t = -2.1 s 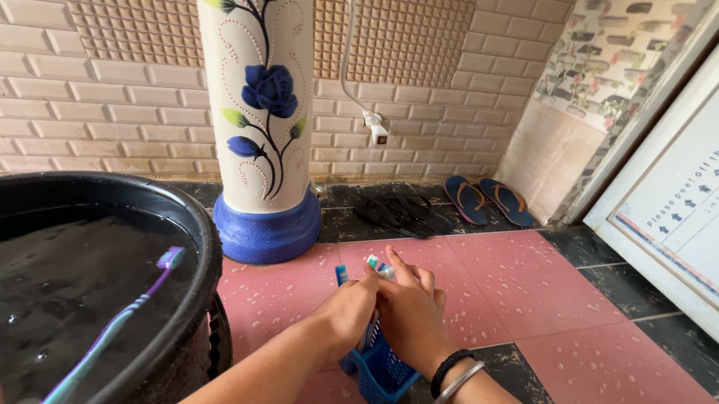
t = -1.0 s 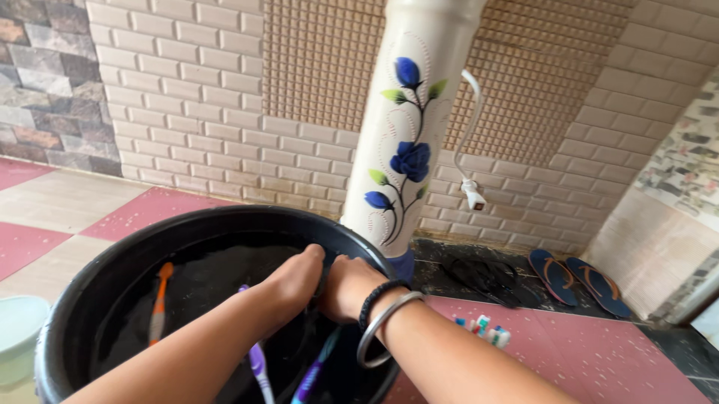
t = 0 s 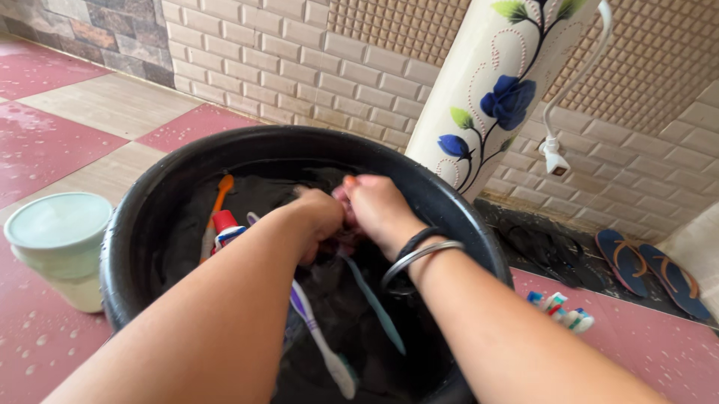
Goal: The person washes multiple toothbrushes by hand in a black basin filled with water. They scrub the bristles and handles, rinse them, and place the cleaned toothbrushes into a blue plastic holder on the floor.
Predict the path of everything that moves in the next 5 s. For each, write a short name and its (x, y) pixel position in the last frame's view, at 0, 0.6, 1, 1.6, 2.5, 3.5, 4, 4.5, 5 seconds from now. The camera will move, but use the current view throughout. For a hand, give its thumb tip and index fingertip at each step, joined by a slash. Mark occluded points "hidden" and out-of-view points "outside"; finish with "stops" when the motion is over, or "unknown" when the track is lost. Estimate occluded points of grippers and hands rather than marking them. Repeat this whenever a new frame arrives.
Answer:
purple and teal toothbrush: (365, 286) (297, 267) (304, 255) (316, 240) (333, 219) hidden hidden hidden hidden
left hand: (345, 214)/(355, 224) (322, 162)/(344, 224) (355, 234)/(352, 243) (334, 220)/(332, 239) (345, 227)/(340, 241) (326, 231)/(311, 232) (334, 231)/(320, 236) (329, 217)/(312, 225) (334, 227)/(317, 242)
right hand: (348, 186)/(340, 205) (317, 213)/(318, 225) (337, 202)/(337, 216) (337, 209)/(328, 211) (340, 223)/(335, 215) (332, 219)/(330, 221) (338, 215)/(341, 212) (337, 197)/(330, 205) (339, 218)/(338, 214)

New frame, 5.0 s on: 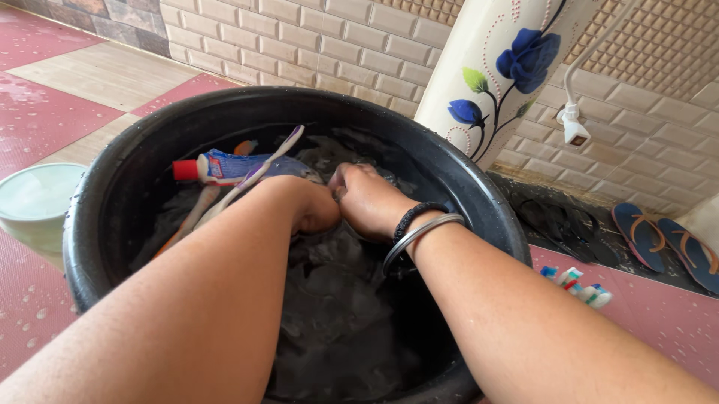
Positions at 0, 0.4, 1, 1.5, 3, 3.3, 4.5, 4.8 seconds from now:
purple and teal toothbrush: hidden hidden (311, 243) (302, 247) hidden hidden (311, 253) (353, 174)
left hand: (335, 198)/(318, 214) (317, 204)/(311, 193) (336, 168)/(350, 184) (345, 190)/(341, 209) (340, 188)/(331, 198) (325, 204)/(321, 197) (364, 183)/(370, 204) (358, 184)/(357, 208)
right hand: (341, 187)/(339, 184) (348, 177)/(336, 181) (337, 156)/(331, 184) (344, 203)/(337, 198) (357, 184)/(343, 177) (340, 177)/(324, 171) (369, 137)/(364, 167) (351, 157)/(340, 180)

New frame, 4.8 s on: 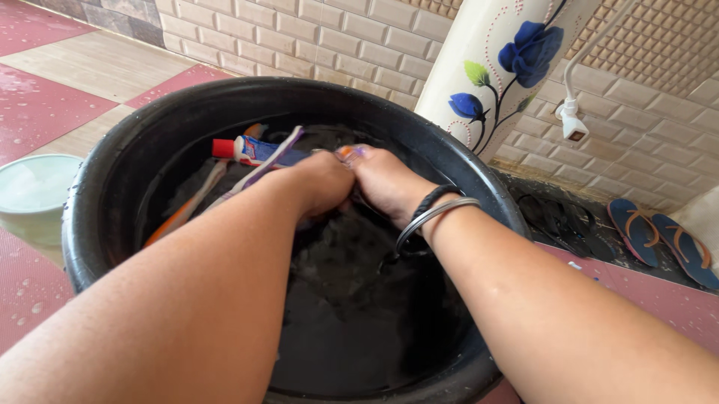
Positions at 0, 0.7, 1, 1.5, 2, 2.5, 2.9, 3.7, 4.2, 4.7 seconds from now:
purple and teal toothbrush: (346, 163) (303, 233) (320, 210) (351, 167) (348, 164) (297, 223) (297, 244) (306, 226) (299, 239) (353, 161)
left hand: (351, 173)/(350, 197) (351, 185)/(353, 209) (330, 206)/(320, 212) (352, 185)/(349, 178) (344, 170)/(347, 171) (357, 165)/(360, 184) (342, 204)/(331, 213) (357, 184)/(356, 205) (358, 195)/(361, 212) (339, 181)/(342, 186)
right hand: (344, 146)/(333, 169) (356, 141)/(365, 170) (323, 181)/(328, 203) (354, 148)/(366, 172) (346, 147)/(350, 160) (359, 146)/(360, 177) (337, 183)/(329, 195) (345, 144)/(347, 172) (373, 139)/(376, 166) (353, 145)/(364, 159)

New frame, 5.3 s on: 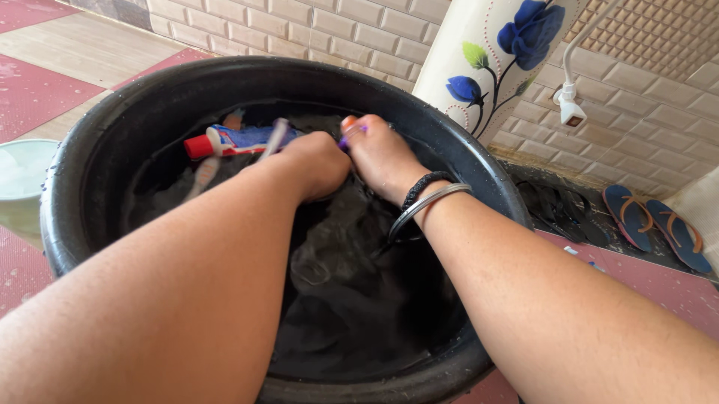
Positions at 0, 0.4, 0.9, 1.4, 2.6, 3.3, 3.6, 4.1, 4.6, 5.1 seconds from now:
purple and teal toothbrush: (344, 146) (344, 148) (340, 147) (338, 162) (330, 139) (331, 138) (335, 153) (329, 164) (295, 207) (292, 222)
left hand: (335, 165)/(333, 166) (330, 168)/(331, 175) (336, 165)/(333, 166) (335, 178)/(318, 198) (315, 157)/(311, 158) (333, 150)/(314, 149) (325, 177)/(311, 170) (302, 188)/(311, 182) (349, 129)/(343, 172) (342, 144)/(346, 165)
right hand: (345, 117)/(348, 136) (352, 119)/(358, 147) (331, 140)/(343, 153) (341, 159)/(340, 155) (335, 120)/(324, 146) (337, 144)/(327, 145) (333, 159)/(329, 158) (338, 159)/(328, 156) (349, 99)/(345, 133) (346, 117)/(326, 162)

